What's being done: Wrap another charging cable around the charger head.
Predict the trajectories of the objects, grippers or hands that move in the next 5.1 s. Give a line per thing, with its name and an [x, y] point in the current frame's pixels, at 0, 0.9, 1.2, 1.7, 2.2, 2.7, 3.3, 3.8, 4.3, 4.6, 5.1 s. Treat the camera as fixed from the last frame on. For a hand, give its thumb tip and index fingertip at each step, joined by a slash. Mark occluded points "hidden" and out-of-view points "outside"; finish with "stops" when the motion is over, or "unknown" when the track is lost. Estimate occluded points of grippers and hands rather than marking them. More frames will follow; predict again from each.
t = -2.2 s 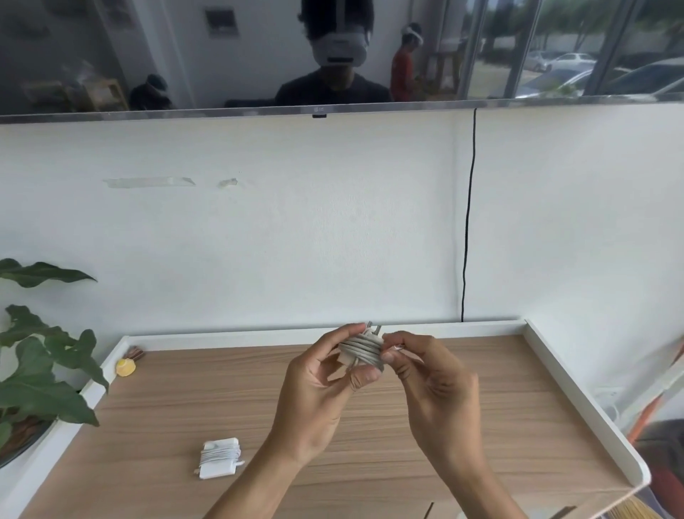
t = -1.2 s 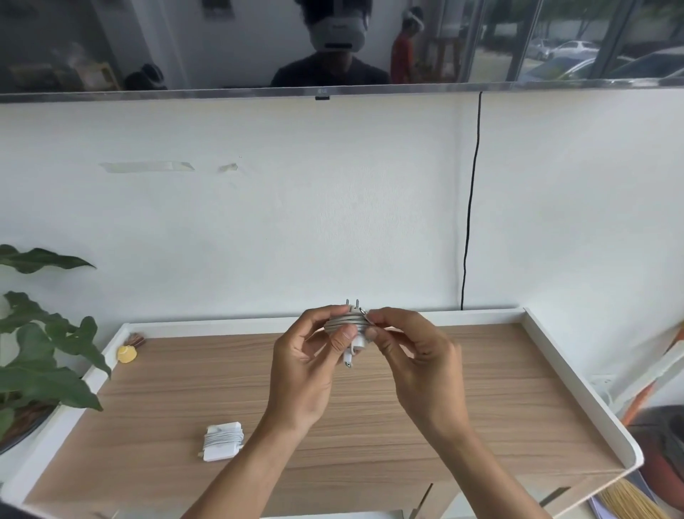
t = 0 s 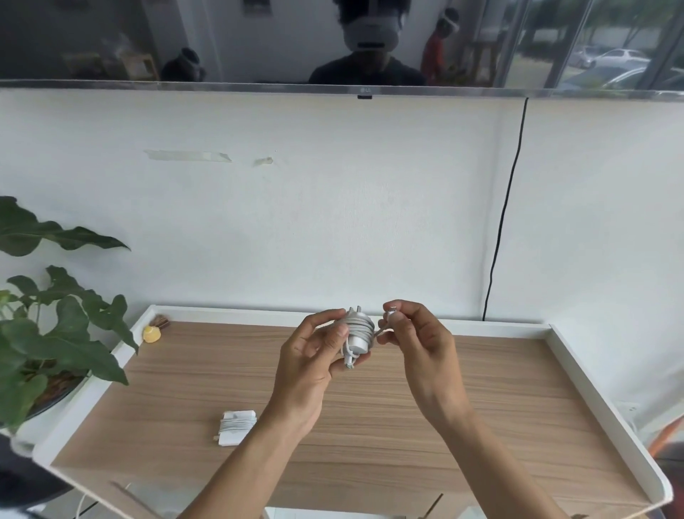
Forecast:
white charger with coiled cable: [358, 333] [378, 336] [375, 340] [370, 343] [360, 340] [358, 344] [354, 350] [348, 347] [346, 350] [346, 333] [364, 340]
left hand: [349, 326]/[348, 316] [387, 347]/[367, 324] [386, 352]/[367, 333] [383, 353]/[368, 334] [373, 343]/[352, 341] [371, 350]/[353, 343] [366, 360]/[353, 345] [362, 360]/[357, 341] [357, 359]/[354, 340] [351, 341]/[341, 321] [372, 348]/[365, 327]
right hand: [393, 312]/[382, 310] [408, 318]/[395, 316] [401, 322]/[386, 320] [393, 332]/[382, 327] [379, 326]/[369, 325] [373, 333]/[364, 329] [372, 340]/[365, 340] [366, 342]/[365, 346] [363, 340]/[357, 336] [370, 330]/[361, 323] [391, 333]/[387, 329]

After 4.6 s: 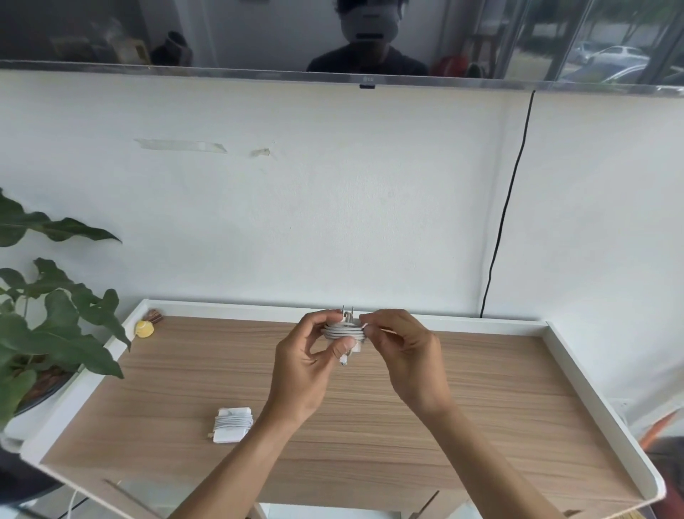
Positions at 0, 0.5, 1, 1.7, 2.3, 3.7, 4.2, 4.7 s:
white charger with coiled cable: [345, 332] [364, 340] [360, 341] [364, 340] [376, 339] [366, 316] [370, 312] [368, 305]
left hand: [351, 341]/[340, 320] [373, 348]/[365, 326] [374, 354]/[363, 330] [376, 356]/[355, 323] [389, 361]/[374, 330] [376, 336]/[369, 308] [379, 331]/[375, 304] [373, 319]/[374, 300]
right hand: [370, 329]/[361, 322] [392, 333]/[388, 328] [381, 328]/[370, 324] [389, 326]/[383, 325] [398, 321]/[394, 323] [395, 307]/[382, 299] [392, 302]/[391, 298] [390, 298]/[388, 301]

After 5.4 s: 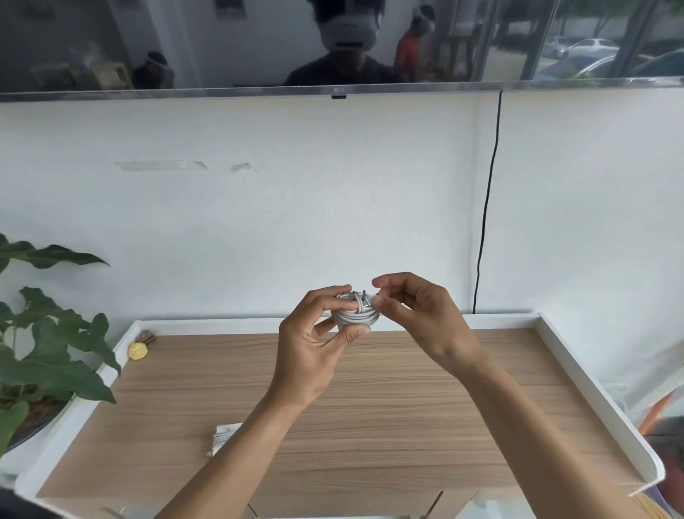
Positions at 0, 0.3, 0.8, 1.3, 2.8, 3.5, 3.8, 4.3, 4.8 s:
white charger with coiled cable: [356, 310] [356, 314] [364, 317] [361, 320] [352, 341] [345, 343] [349, 350] [346, 347] [335, 346]
left hand: [365, 328]/[357, 305] [366, 332]/[355, 307] [372, 337]/[365, 313] [367, 338]/[366, 320] [357, 356]/[357, 345] [357, 362]/[341, 327] [358, 370]/[350, 345] [352, 365]/[351, 353] [336, 359]/[338, 359]
right hand: [375, 300]/[373, 290] [378, 302]/[376, 301] [391, 304]/[386, 304] [382, 317]/[385, 320] [375, 331]/[367, 333] [363, 344]/[361, 328] [370, 349]/[368, 343] [369, 340]/[357, 340] [359, 341]/[348, 340]

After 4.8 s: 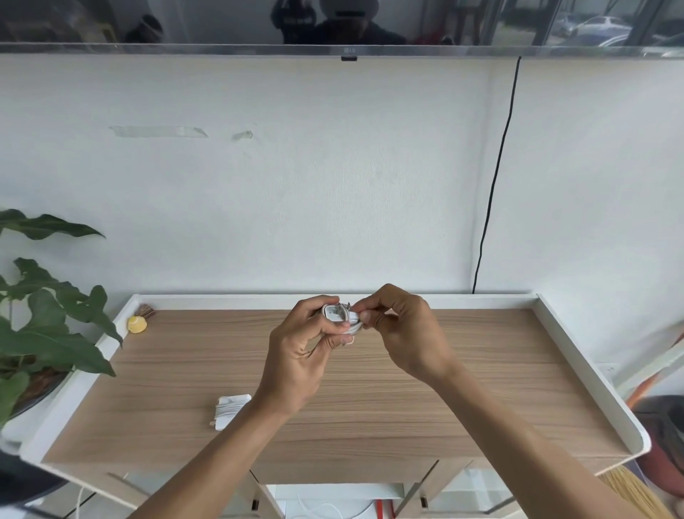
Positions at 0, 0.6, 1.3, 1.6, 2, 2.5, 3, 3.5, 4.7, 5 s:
white charger with coiled cable: [342, 319] [351, 319] [370, 304] [373, 303] [381, 294] [378, 298] [393, 286] [418, 283] [407, 308] [404, 314]
left hand: [344, 332]/[346, 331] [354, 319]/[346, 310] [368, 329]/[373, 284] [372, 325]/[374, 280] [371, 316]/[380, 277] [365, 311]/[365, 270] [376, 304]/[379, 271] [384, 309]/[398, 284] [397, 299]/[402, 283] [393, 301]/[398, 290]
right hand: [366, 315]/[356, 313] [352, 336]/[358, 300] [382, 303]/[383, 282] [385, 304]/[386, 277] [386, 299]/[398, 267] [387, 305]/[396, 269] [385, 285]/[391, 263] [410, 268]/[407, 258] [429, 287]/[410, 276] [424, 293]/[405, 281]

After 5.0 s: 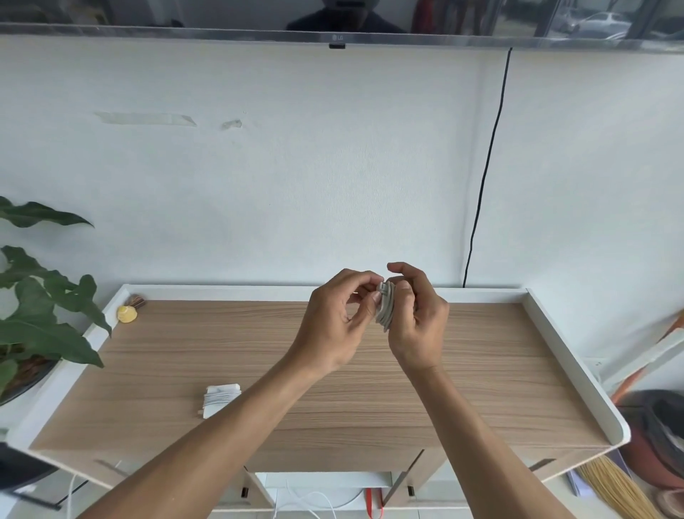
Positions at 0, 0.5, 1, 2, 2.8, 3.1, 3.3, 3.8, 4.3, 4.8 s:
white charger with coiled cable: [386, 304] [385, 307] [382, 311] [370, 318] [379, 318] [369, 298] [366, 295] [368, 290] [355, 290] [356, 291]
left hand: [376, 291]/[381, 280] [374, 296]/[379, 284] [369, 299]/[375, 290] [358, 307]/[361, 306] [368, 318]/[358, 295] [375, 307]/[387, 294] [365, 303]/[377, 293] [371, 314]/[359, 272] [363, 308]/[358, 267] [360, 309]/[354, 266]
right hand: [406, 283]/[388, 271] [403, 286]/[383, 278] [398, 284]/[375, 293] [383, 292]/[364, 301] [399, 294]/[377, 294] [390, 288]/[375, 277] [383, 291]/[375, 272] [386, 280]/[382, 271] [374, 280]/[368, 273] [377, 274]/[369, 280]

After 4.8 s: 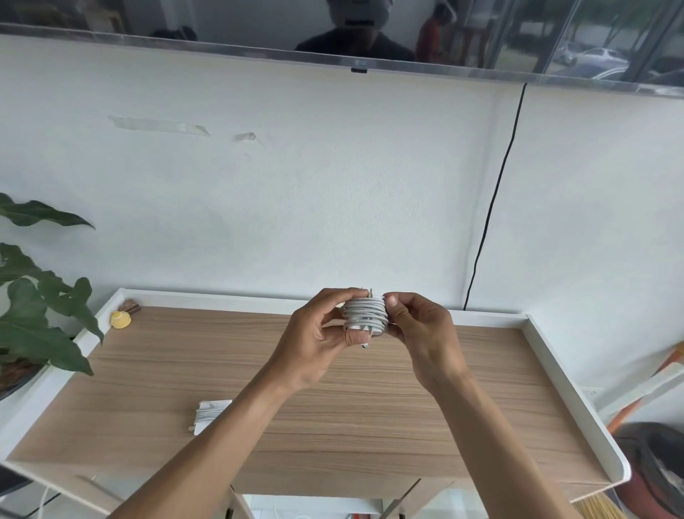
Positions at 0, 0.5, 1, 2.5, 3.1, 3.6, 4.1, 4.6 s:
white charger with coiled cable: [366, 316] [352, 303] [365, 316] [350, 323] [359, 323] [352, 334] [348, 333] [352, 337]
left hand: [370, 334]/[366, 290] [359, 319]/[350, 284] [363, 332]/[360, 294] [349, 332]/[350, 295] [356, 326]/[357, 299] [347, 334]/[346, 311] [341, 338]/[343, 311] [352, 340]/[353, 314]
right hand: [388, 299]/[379, 304] [403, 304]/[384, 313] [414, 301]/[402, 306] [380, 319]/[371, 302] [401, 306]/[389, 300] [400, 314]/[387, 299] [367, 341]/[364, 310] [371, 330]/[357, 321]

